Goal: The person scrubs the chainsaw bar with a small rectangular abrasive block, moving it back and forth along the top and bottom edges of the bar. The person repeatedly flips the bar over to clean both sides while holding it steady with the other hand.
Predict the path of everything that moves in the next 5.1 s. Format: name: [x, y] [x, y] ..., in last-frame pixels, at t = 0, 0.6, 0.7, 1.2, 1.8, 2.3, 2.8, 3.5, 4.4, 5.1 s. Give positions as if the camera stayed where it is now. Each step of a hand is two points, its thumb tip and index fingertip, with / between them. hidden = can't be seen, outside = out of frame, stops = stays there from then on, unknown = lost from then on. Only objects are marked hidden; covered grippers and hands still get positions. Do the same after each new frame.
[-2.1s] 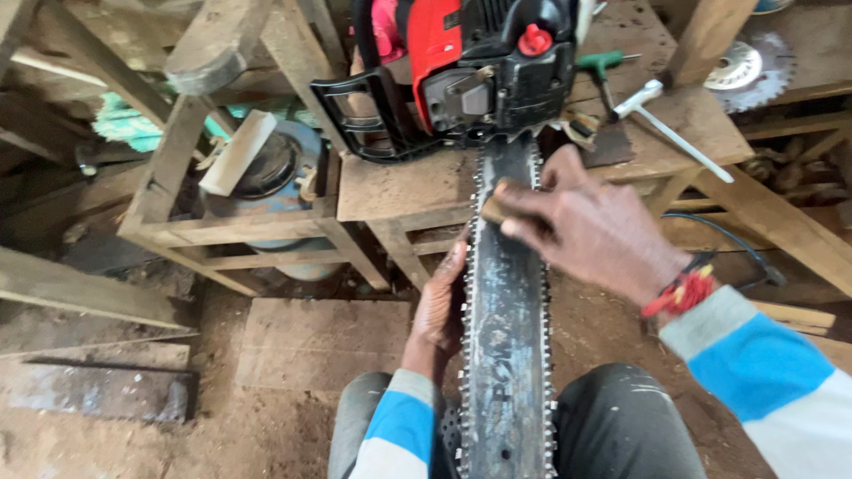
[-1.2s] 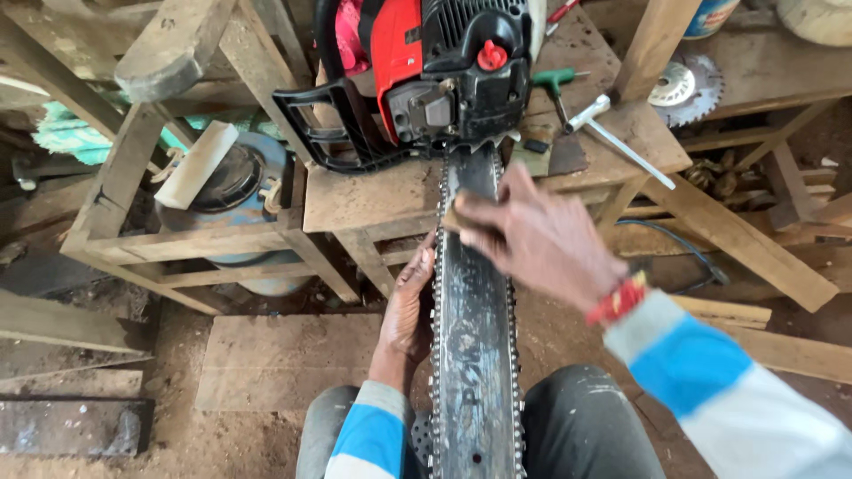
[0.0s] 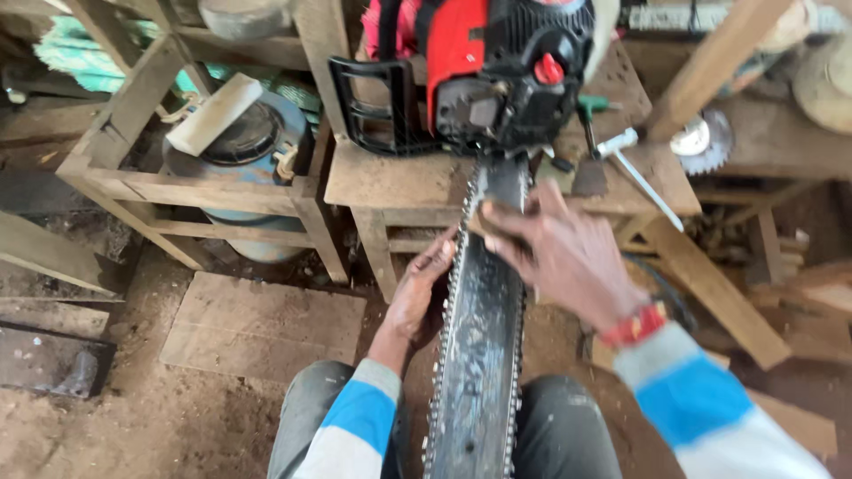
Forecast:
small brown abrasive block: [483, 221] [485, 213] [480, 236] [492, 231] [486, 245] [490, 211] [485, 198] [495, 185] [492, 215] [490, 205]
red and black chainsaw: [501, 157] [500, 157] [500, 165] [515, 166] [503, 160] [506, 155] [498, 154] [501, 153] [501, 159] [500, 162]
right hand: [499, 251]/[491, 213] [490, 249]/[489, 214] [494, 265]/[488, 227] [495, 263]/[495, 223] [486, 266]/[484, 228] [494, 237]/[494, 207] [490, 229]/[494, 197] [494, 207]/[497, 179] [489, 232]/[491, 197] [486, 226]/[492, 202]

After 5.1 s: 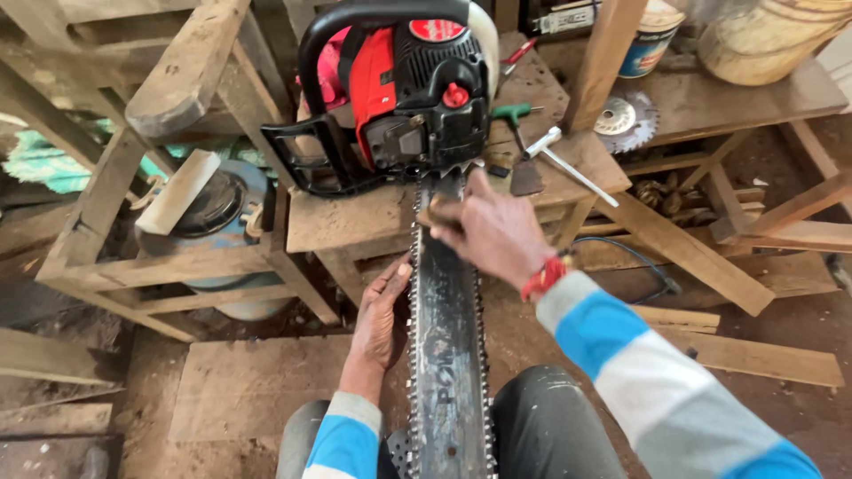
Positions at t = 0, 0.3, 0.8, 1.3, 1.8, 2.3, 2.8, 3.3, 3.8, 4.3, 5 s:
small brown abrasive block: [434, 214] [437, 205] [437, 215] [437, 219] [441, 230] [442, 234] [436, 217] [433, 227] [439, 233] [444, 222] [456, 251]
right hand: [434, 234]/[436, 211] [435, 226]/[433, 200] [437, 236]/[436, 212] [437, 241]/[432, 223] [441, 258]/[440, 234] [440, 258]/[439, 227] [436, 242]/[436, 220] [434, 253]/[439, 233] [438, 259]/[439, 237] [440, 245]/[441, 220] [455, 277]/[458, 242]

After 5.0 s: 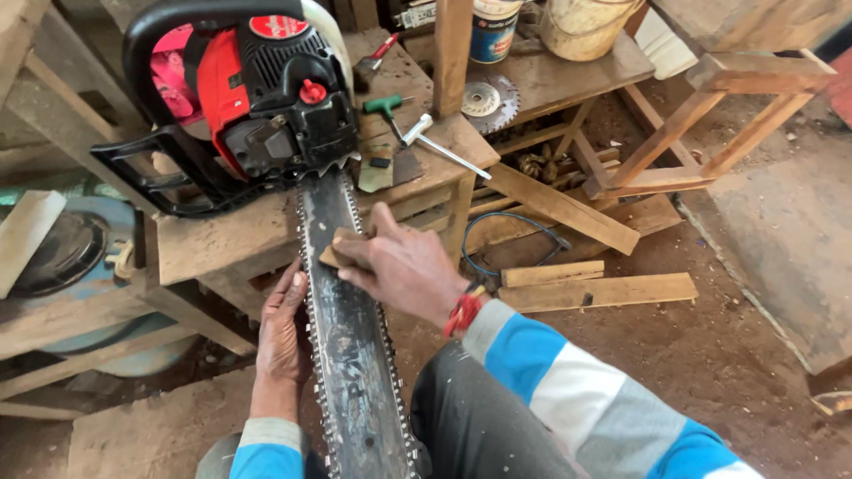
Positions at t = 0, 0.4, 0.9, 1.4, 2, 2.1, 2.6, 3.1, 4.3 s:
small brown abrasive block: [338, 251] [345, 250] [352, 250] [350, 240] [361, 259] [361, 269] [391, 335] [393, 280] [324, 225]
red and black chainsaw: [318, 173] [316, 171] [317, 172] [312, 168] [310, 170] [309, 173] [309, 175] [304, 154] [302, 141]
left hand: [297, 277]/[304, 254] [300, 278]/[307, 257] [299, 277]/[308, 255] [296, 275]/[304, 252] [300, 275]/[329, 270] [300, 278]/[327, 269] [311, 279]/[296, 245] [319, 246]/[301, 229] [350, 247]/[305, 198]
right hand: [342, 278]/[338, 243] [346, 275]/[343, 243] [352, 276]/[351, 244] [353, 265]/[352, 233] [366, 283]/[363, 241] [377, 303]/[379, 253] [342, 372]/[360, 340] [353, 316]/[364, 286] [420, 194]/[403, 192]

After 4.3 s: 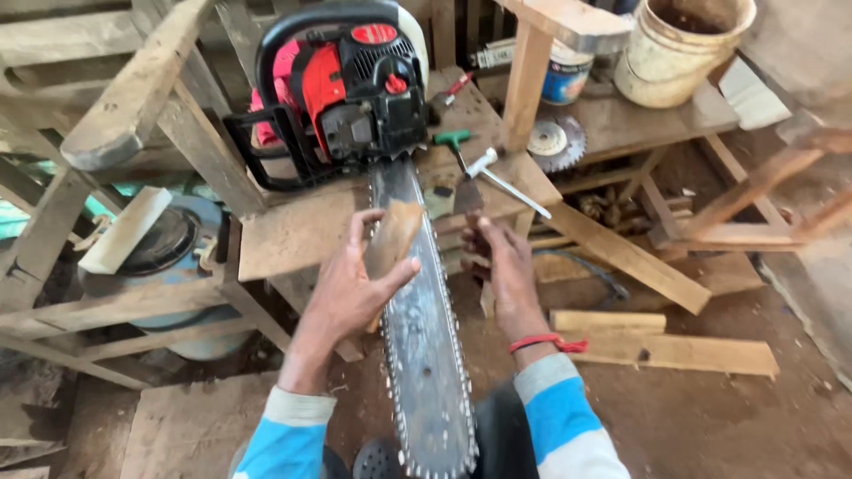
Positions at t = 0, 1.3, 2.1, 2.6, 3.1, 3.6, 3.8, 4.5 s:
small brown abrasive block: [394, 237] [400, 251] [436, 364] [444, 242] [410, 243] [419, 258] [409, 259] [406, 244]
red and black chainsaw: [386, 160] [417, 149] [449, 213] [448, 137] [403, 167] [420, 166] [412, 174] [410, 170]
left hand: [416, 260]/[380, 211] [392, 271]/[402, 228] [439, 394]/[445, 316] [442, 297]/[445, 240] [412, 281]/[415, 236] [412, 286]/[413, 244] [407, 289]/[408, 243] [409, 280]/[406, 238]
right hand: [485, 218]/[469, 214] [446, 243]/[436, 225] outside/[490, 389] [496, 315]/[479, 303] [455, 289]/[442, 280] [464, 306]/[452, 275] stops

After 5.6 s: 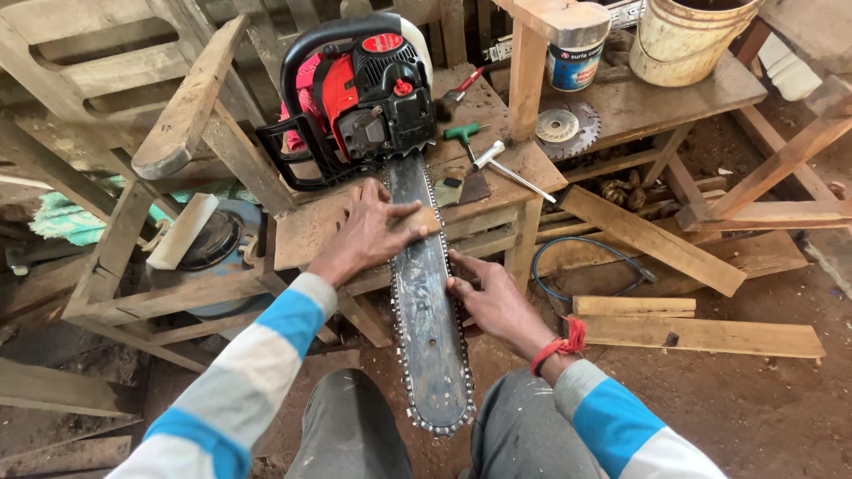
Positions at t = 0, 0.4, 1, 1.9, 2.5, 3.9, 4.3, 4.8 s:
small brown abrasive block: [418, 222] [414, 208] [404, 176] [406, 180] [408, 187] [420, 252] [420, 223] [425, 238]
left hand: [422, 236]/[413, 209] [420, 214]/[410, 190] [412, 190]/[399, 174] [414, 188]/[401, 170] [414, 193]/[401, 174] [422, 266]/[413, 235] [422, 229]/[415, 204] [428, 250]/[421, 218]

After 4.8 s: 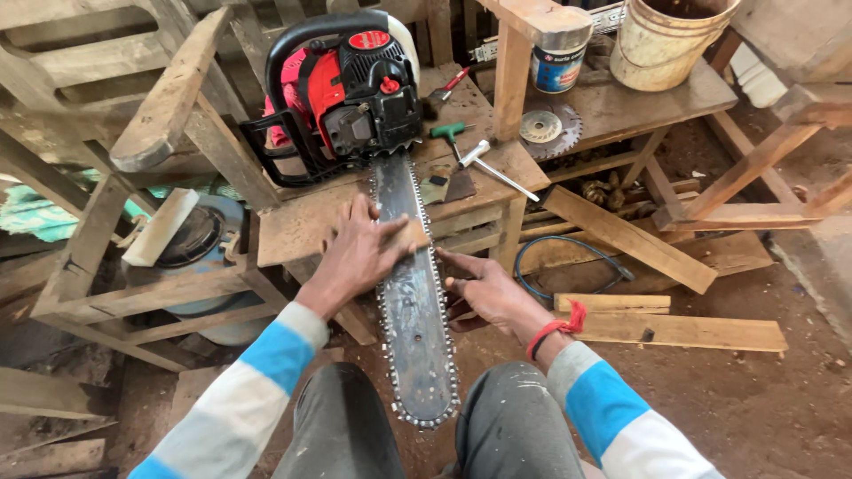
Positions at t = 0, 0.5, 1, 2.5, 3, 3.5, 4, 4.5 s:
small brown abrasive block: [411, 237] [412, 257] [418, 281] [417, 288] [415, 268] [413, 269] [417, 266] [412, 274]
left hand: [415, 249]/[408, 217] [416, 277]/[411, 243] [417, 300]/[413, 264] [413, 301]/[409, 271] [416, 287]/[410, 254] [417, 291]/[410, 256] [416, 285]/[410, 252] [411, 295]/[406, 261]
right hand: [446, 279]/[434, 252] [447, 280]/[434, 252] [456, 290]/[453, 256] [450, 308]/[435, 279] [451, 310]/[436, 282] [456, 308]/[437, 278] [460, 310]/[439, 282] [465, 313]/[436, 288]

